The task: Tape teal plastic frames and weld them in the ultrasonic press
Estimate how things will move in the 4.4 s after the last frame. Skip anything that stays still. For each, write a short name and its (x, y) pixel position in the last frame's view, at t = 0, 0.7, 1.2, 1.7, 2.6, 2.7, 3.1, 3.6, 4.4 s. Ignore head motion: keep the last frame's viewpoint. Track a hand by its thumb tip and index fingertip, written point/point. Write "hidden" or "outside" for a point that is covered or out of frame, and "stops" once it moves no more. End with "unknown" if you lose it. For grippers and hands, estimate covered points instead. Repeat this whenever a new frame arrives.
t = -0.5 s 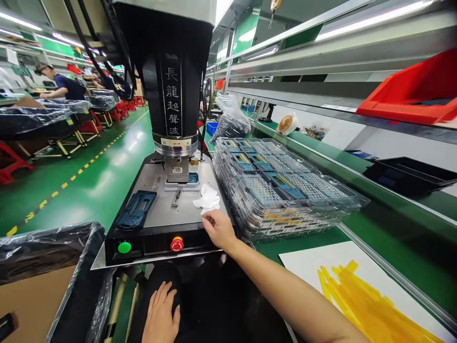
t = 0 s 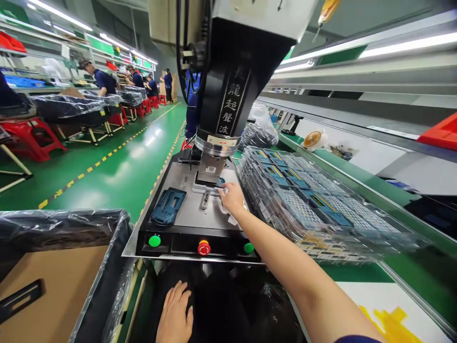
teal plastic frame with yellow tape: (219, 183) (208, 180) (212, 185) (210, 301) (210, 307) (210, 311) (206, 305) (227, 264) (301, 203)
left hand: (185, 307)/(191, 292) (183, 303)/(190, 290) (184, 307)/(190, 293) (197, 302)/(189, 270) (215, 295)/(198, 287) (217, 299)/(195, 283) (193, 283)/(189, 278) (178, 282)/(181, 275) (173, 272)/(171, 267)
right hand: (220, 189)/(221, 186) (214, 183)/(215, 186) (223, 195)/(222, 195) (230, 307)/(237, 316) (225, 295)/(220, 301) (225, 298)/(216, 299) (220, 305)/(214, 281) (254, 294)/(250, 253) (303, 207)/(315, 208)

